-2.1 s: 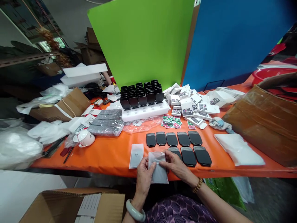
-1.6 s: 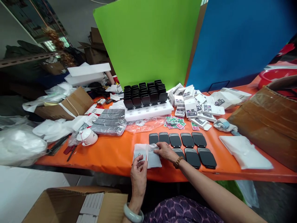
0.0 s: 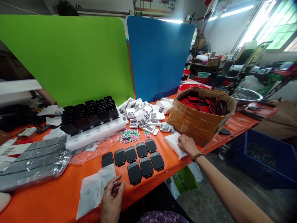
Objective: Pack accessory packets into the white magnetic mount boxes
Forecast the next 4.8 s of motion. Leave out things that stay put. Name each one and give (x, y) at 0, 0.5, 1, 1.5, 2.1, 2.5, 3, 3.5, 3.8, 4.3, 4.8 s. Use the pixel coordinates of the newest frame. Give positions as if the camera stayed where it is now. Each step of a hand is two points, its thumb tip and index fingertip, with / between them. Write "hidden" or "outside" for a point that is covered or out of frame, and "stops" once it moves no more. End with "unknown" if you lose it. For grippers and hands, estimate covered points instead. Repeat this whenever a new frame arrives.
translucent white sleeve: hidden (171, 146) (128, 184) (131, 207) (134, 207) (138, 213) (126, 209) (129, 204) (128, 204) (131, 203) outside
translucent white sleeve: hidden hidden (133, 196) (145, 202) (148, 215) (149, 206) (151, 196) (149, 181) (148, 182) (149, 197) (154, 204)
black magnetic mount: (134, 173) (134, 173) (134, 173) (134, 173) (134, 173) (134, 173) (134, 173) (134, 173) (133, 174) (133, 182) (135, 187)
left hand: (125, 181)/(120, 178) (134, 179)/(131, 175) (126, 177)/(135, 178) (124, 183)/(125, 185) (126, 186)/(128, 186) (127, 187)/(126, 194) (127, 199)/(125, 204) (125, 203)/(128, 204) (125, 203)/(129, 203) (130, 204)/(134, 207) (133, 200)/(132, 206)
right hand: (180, 143)/(179, 144) (176, 150)/(177, 152) (138, 180)/(138, 175) (129, 179)/(133, 185) (130, 181)/(132, 188) (131, 183)/(135, 191) (135, 187)/(139, 187) (138, 179)/(137, 171) (135, 172)/(135, 164) (136, 180)/(139, 174) (138, 188)/(138, 185)

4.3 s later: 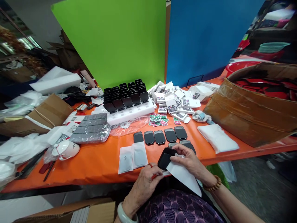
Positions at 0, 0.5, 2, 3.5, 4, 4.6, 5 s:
translucent white sleeve: (163, 175) (162, 190) (163, 185) (153, 156) (154, 151) stops
translucent white sleeve: (184, 176) (188, 183) (187, 189) (166, 165) (172, 173) (173, 173) (175, 170)
black magnetic mount: (166, 159) (170, 164) (160, 154) hidden hidden hidden hidden
left hand: (163, 175)/(166, 179) (166, 173)/(165, 177) (157, 162)/(153, 166) (141, 158)/(139, 158) (167, 161)/(166, 161) (168, 161)/(166, 168) (170, 165)/(168, 168)
right hand: (170, 157)/(171, 154) (171, 165)/(171, 163) (173, 165)/(173, 168) (156, 145)/(157, 145) (167, 153)/(166, 147) (171, 164)/(174, 171) (175, 171)/(172, 158)

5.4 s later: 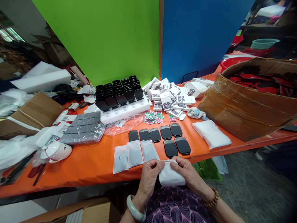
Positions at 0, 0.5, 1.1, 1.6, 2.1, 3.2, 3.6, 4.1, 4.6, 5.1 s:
translucent white sleeve: (171, 175) (169, 180) (164, 174) (168, 173) (170, 187) (175, 175) (167, 163) (161, 150) (164, 145) (164, 145)
black magnetic mount: (170, 148) (170, 148) (170, 149) (166, 153) (168, 161) (170, 161) hidden hidden hidden hidden
left hand: (165, 162)/(163, 171) (165, 168)/(165, 171) (162, 167)/(164, 170) (165, 170)/(166, 173) (168, 172)/(164, 174) (169, 170)/(165, 174) (161, 156)/(158, 160) (147, 153)/(144, 151) (150, 153)/(147, 151) (155, 153)/(151, 151)
right hand: (171, 163)/(173, 169) (172, 160)/(174, 162) (173, 150)/(173, 145) (169, 150)/(171, 143) (168, 162)/(169, 154) (179, 161)/(183, 164) (168, 167)/(167, 155) (163, 148)/(163, 142) (175, 138)/(176, 133) (214, 130)/(212, 130)

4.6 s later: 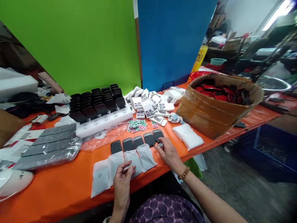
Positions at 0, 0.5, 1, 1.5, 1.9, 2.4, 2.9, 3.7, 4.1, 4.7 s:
translucent white sleeve: hidden hidden (188, 135) (156, 169) (153, 180) (157, 177) (159, 172) (159, 172) (161, 171) (159, 175)
black magnetic mount: (161, 146) (161, 146) (161, 146) (161, 146) (161, 146) (161, 146) (161, 146) (166, 151) (167, 152) (161, 160)
left hand: (133, 165)/(130, 163) (138, 165)/(135, 162) (142, 164)/(139, 162) (153, 162)/(152, 160) (155, 173)/(151, 169) (153, 166)/(151, 172) (156, 169)/(154, 172) (154, 175)/(157, 179) (157, 174)/(158, 179) (159, 178)/(161, 180)
right hand: (158, 146)/(158, 141) (191, 134)/(189, 133) (193, 134)/(193, 136) (162, 167)/(162, 170) (156, 169)/(154, 164) (159, 170)/(160, 169) (162, 170)/(161, 164) (167, 157)/(165, 147) (168, 150)/(170, 146) (164, 158)/(164, 150)

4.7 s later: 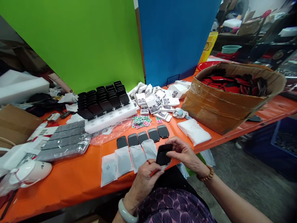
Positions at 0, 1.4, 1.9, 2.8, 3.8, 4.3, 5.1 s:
translucent white sleeve: (161, 168) (178, 185) (167, 165) (164, 148) (162, 151) stops
translucent white sleeve: hidden hidden hidden hidden (190, 130) (179, 136) (140, 172)
left hand: (163, 172)/(165, 174) (165, 168)/(163, 174) (161, 162)/(158, 168) (145, 158)/(145, 157) (148, 158)/(148, 158) (153, 154)/(154, 152) (132, 161)/(140, 166)
right hand: (167, 153)/(167, 145) (178, 164)/(180, 163) (174, 161)/(177, 162) (164, 145)/(164, 141) (194, 127)/(193, 129) (186, 138)/(187, 140) (134, 155)/(140, 157)

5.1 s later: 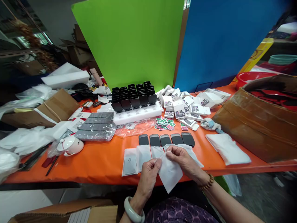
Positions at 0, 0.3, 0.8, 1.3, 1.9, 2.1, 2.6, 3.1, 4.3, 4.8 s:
translucent white sleeve: (169, 172) (159, 163) (145, 163) (142, 164) (151, 164) (151, 174) (155, 175) (162, 183) (130, 141) (131, 141)
black magnetic mount: (143, 139) (143, 139) (143, 139) (143, 141) (148, 148) (153, 155) (152, 153) (158, 155) hidden hidden
left hand: (162, 159)/(167, 166) (155, 158)/(154, 162) (145, 165)/(146, 170) (141, 165)/(144, 168) (148, 167)/(151, 168) (153, 167)/(154, 170) (154, 162)/(151, 165) (160, 167)/(156, 172) (130, 134)/(129, 136) (130, 136)/(129, 138)
right hand: (166, 154)/(169, 157) (161, 153)/(167, 162) (148, 147)/(149, 148) (144, 142)/(144, 137) (150, 145)/(151, 137) (153, 153)/(152, 146) (162, 164)/(163, 162) (167, 163)/(172, 164) (178, 149)/(178, 144) (230, 146)/(232, 144)

